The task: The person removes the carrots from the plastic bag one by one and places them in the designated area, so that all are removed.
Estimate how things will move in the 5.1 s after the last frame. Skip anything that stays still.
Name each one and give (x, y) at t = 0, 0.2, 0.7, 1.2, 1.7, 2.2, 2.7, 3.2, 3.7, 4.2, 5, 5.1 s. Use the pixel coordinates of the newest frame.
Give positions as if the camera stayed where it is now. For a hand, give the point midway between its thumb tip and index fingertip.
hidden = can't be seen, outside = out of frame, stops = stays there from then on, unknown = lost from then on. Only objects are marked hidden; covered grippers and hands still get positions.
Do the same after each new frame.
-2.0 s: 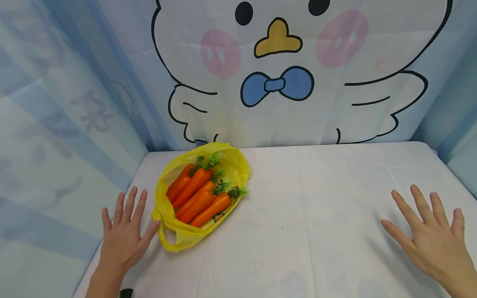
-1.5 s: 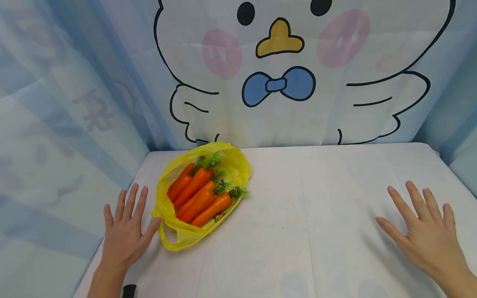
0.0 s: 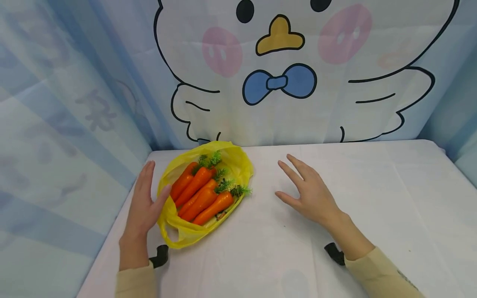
orange toy carrot: (201, 204) (201, 204) (201, 204) (201, 204) (201, 204) (201, 204) (201, 204) (199, 203) (199, 203) (200, 202) (205, 191) (207, 189)
right hand: (279, 177) (266, 177) (237, 178) (214, 184) (204, 187) (200, 194) (201, 198) (205, 199) (204, 199) (205, 196) (214, 184) (216, 182)

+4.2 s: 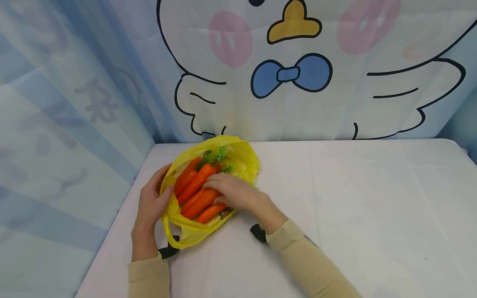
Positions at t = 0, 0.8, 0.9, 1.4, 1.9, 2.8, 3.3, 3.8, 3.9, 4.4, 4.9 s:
orange toy carrot: (204, 200) (210, 189) (212, 188) (225, 174) (240, 163) (270, 151) (282, 151) (287, 154) (288, 154) (290, 159) (291, 160)
right hand: (210, 195) (219, 182) (222, 180) (235, 169) (250, 160) (280, 150) (291, 149) (296, 154) (296, 154) (298, 157) (299, 158)

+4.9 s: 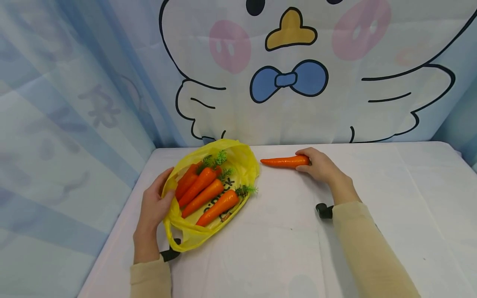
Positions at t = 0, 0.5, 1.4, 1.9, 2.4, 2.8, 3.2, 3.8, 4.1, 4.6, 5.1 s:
right hand: (297, 161) (298, 161) (299, 159) (301, 158) (296, 155) (284, 158) (268, 163) (248, 172) (239, 176) (225, 188) (221, 197)

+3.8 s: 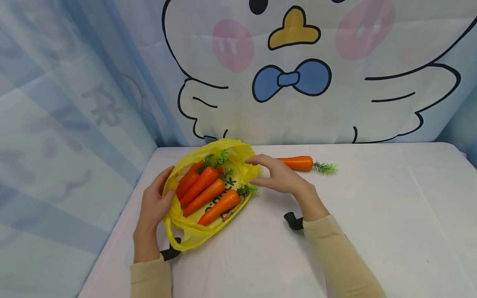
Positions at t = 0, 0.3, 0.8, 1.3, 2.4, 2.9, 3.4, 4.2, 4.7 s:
orange toy carrot: (221, 206) (221, 206) (221, 206) (221, 206) (220, 209) (219, 208) (220, 200) (227, 190) (234, 184)
right hand: (250, 172) (241, 176) (226, 188) (222, 196) (227, 204) (227, 203) (227, 197) (235, 188) (241, 183)

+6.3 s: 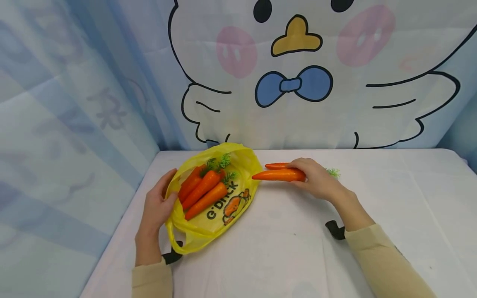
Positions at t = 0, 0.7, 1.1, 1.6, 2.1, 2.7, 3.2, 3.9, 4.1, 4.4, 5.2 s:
orange toy carrot: (282, 175) (294, 178) (295, 179) (298, 179) stops
right hand: (290, 175) (296, 177) (298, 179) (299, 181) (303, 179) (303, 177) (291, 176) (269, 175) (258, 176) (245, 176) (219, 179)

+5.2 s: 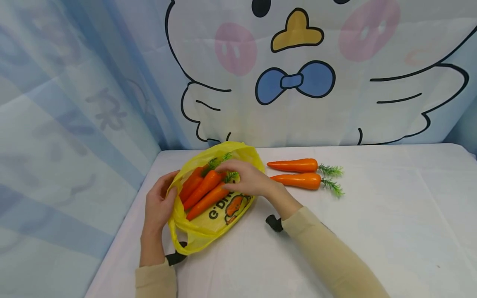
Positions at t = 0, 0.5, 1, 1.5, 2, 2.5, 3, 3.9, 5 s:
orange toy carrot: (203, 189) (203, 189) (204, 190) (210, 197) (213, 198) (214, 197) (215, 191) (229, 183) (279, 179)
right hand: (221, 179) (210, 181) (207, 182) (214, 189) (221, 192) (222, 191) (222, 186) (238, 179) (283, 178)

